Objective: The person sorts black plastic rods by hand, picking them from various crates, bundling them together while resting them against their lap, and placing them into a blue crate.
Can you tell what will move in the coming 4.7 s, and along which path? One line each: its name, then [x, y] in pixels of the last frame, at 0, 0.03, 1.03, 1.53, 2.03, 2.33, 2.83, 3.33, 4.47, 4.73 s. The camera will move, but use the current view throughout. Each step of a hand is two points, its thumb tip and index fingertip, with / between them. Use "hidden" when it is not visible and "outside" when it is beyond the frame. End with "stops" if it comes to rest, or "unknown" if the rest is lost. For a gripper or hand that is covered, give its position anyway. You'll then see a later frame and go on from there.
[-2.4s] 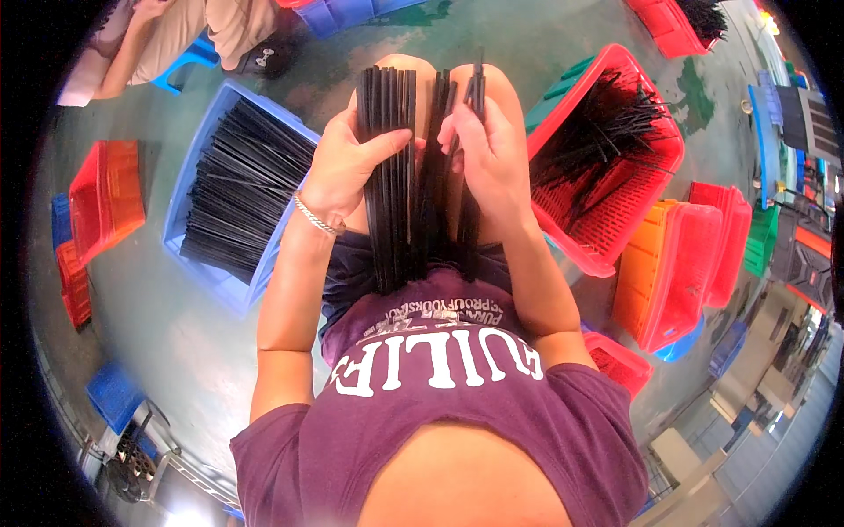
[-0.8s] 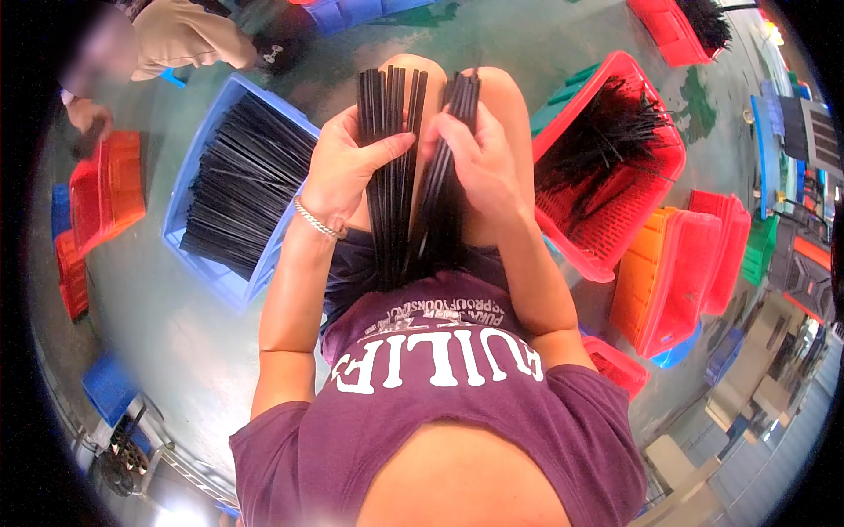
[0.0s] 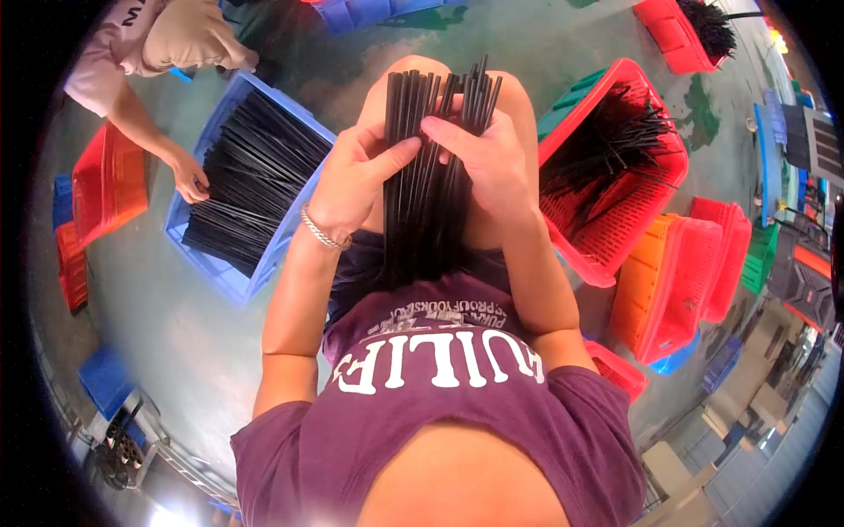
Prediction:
bundle of black plastic rods: [427, 178] [427, 178] [423, 186] [428, 186] [454, 195] [490, 217] [454, 174] [415, 190] [463, 289] [470, 282]
left hand: [415, 144]/[429, 127] [415, 144]/[428, 126] [410, 145]/[408, 120] [401, 140]/[420, 129] [394, 147]/[397, 144] [458, 170]/[445, 160] [455, 163]/[461, 133] [407, 142]/[415, 105] [416, 293]/[440, 265] [427, 287]/[453, 248]
right hand: [429, 121]/[430, 113] [430, 121]/[429, 113] [415, 123]/[419, 116] [415, 122]/[420, 118] [497, 133]/[494, 140] [573, 149]/[555, 163] [734, 216]/[712, 204] [444, 304]/[417, 234] [604, 178]/[608, 173] [581, 143]/[609, 157]

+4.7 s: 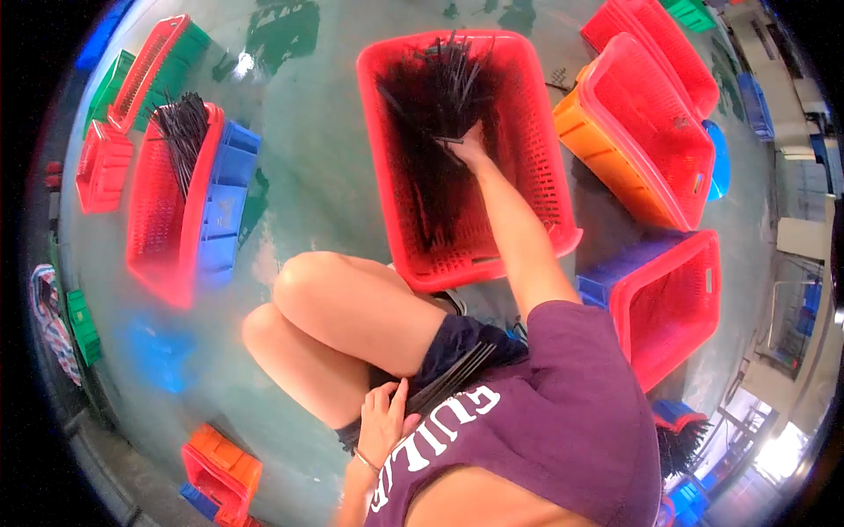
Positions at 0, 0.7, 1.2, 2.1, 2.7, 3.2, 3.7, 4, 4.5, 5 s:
bundle of black plastic rods: [442, 385] [440, 378] [425, 378] [393, 426] stops
bundle of black plastic rods: [455, 99] [452, 104] [465, 102] [479, 79] [212, 366] [248, 439] [291, 395] [290, 410] [327, 416] [323, 419]
left hand: [416, 416]/[404, 381] [416, 416]/[401, 378] [415, 415]/[387, 374] [319, 391]/[277, 360] [256, 392]/[177, 360] [224, 419]/[231, 419] [265, 374]/[275, 361] [264, 383]/[280, 377] [327, 407]/[323, 384] [331, 410]/[321, 393]
right hand: [437, 141]/[472, 114] [436, 120]/[479, 104] [455, 113]/[472, 106] outside [254, 377]/[237, 357] [284, 410]/[268, 387] [241, 355]/[259, 351] [210, 321]/[222, 328] [277, 383]/[281, 374] [293, 395]/[300, 393]

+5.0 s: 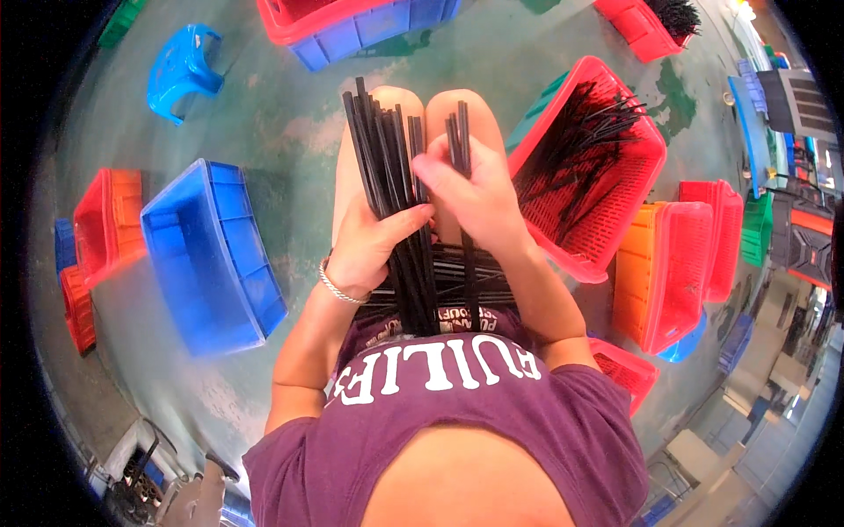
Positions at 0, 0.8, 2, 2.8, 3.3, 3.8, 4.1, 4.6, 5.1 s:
bundle of black plastic rods: [406, 211] [398, 225] [415, 214] [408, 216] [421, 217] [425, 217] [428, 217] [420, 216] [416, 211]
left hand: [429, 209]/[426, 189] [413, 210]/[403, 197] [422, 203]/[422, 180] [412, 197]/[414, 179] [412, 205]/[411, 185] [414, 207]/[397, 179] [413, 201]/[394, 170] [378, 190]/[385, 179] [403, 196]/[407, 175]
right hand: [426, 159]/[429, 165] [426, 153]/[427, 145] [412, 161]/[408, 149] [430, 155]/[437, 147] [412, 164]/[426, 148] [413, 160]/[421, 148] [410, 163]/[417, 149] [403, 153]/[405, 146] [389, 159]/[399, 122]

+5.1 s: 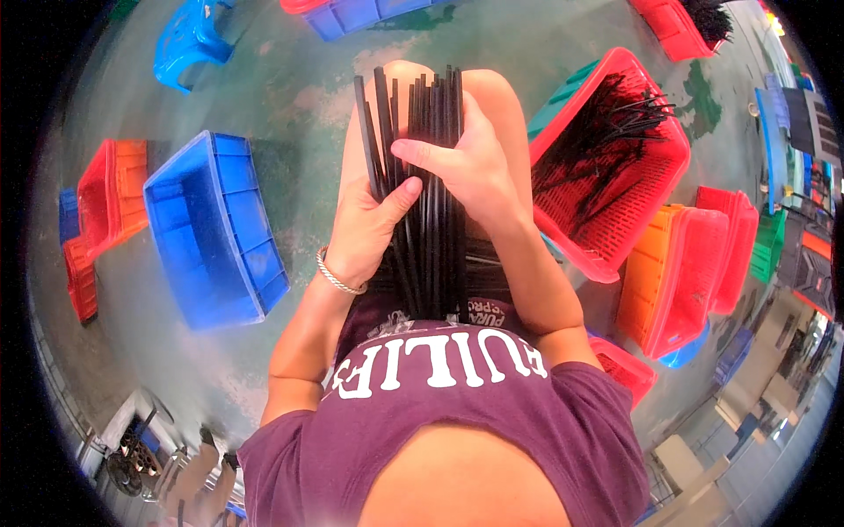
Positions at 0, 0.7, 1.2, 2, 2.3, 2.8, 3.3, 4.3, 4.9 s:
bundle of black plastic rods: [429, 198] [436, 199] [448, 200] [504, 225] [632, 211] [396, 189] [207, 195] [230, 208] [278, 203]
left hand: [415, 181]/[421, 158] [397, 165]/[420, 155] [393, 167]/[412, 166] [449, 179]/[449, 152] [424, 176]/[443, 141] [410, 165]/[420, 138] [205, 169]/[198, 171] [228, 190]/[220, 192] [275, 199]/[266, 194]
right hand: [402, 140]/[415, 100] [410, 145]/[423, 116] [441, 151]/[441, 119] [557, 137]/[557, 133] [788, 179]/[783, 196] [420, 315]/[385, 289] [521, 126]/[513, 118] [512, 152]/[507, 146] [500, 161]/[497, 155]

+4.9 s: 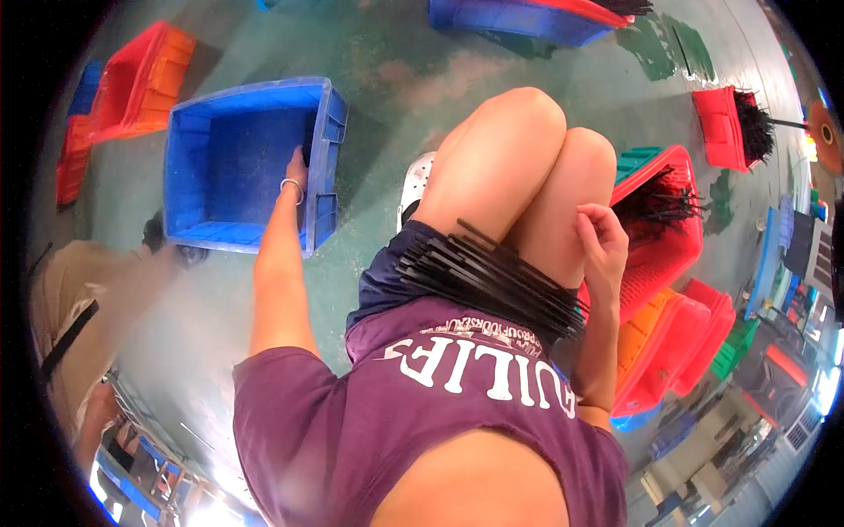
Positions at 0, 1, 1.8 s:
bundle of black plastic rods: [491, 281] [458, 292] [365, 131]
bundle of black plastic rods: [309, 161] [327, 172] hidden
left hand: [309, 156]/[300, 148] [276, 132]/[268, 127] [394, 120]/[385, 98]
right hand: [583, 218]/[580, 212] [490, 326]/[488, 290] [442, 240]/[465, 160]

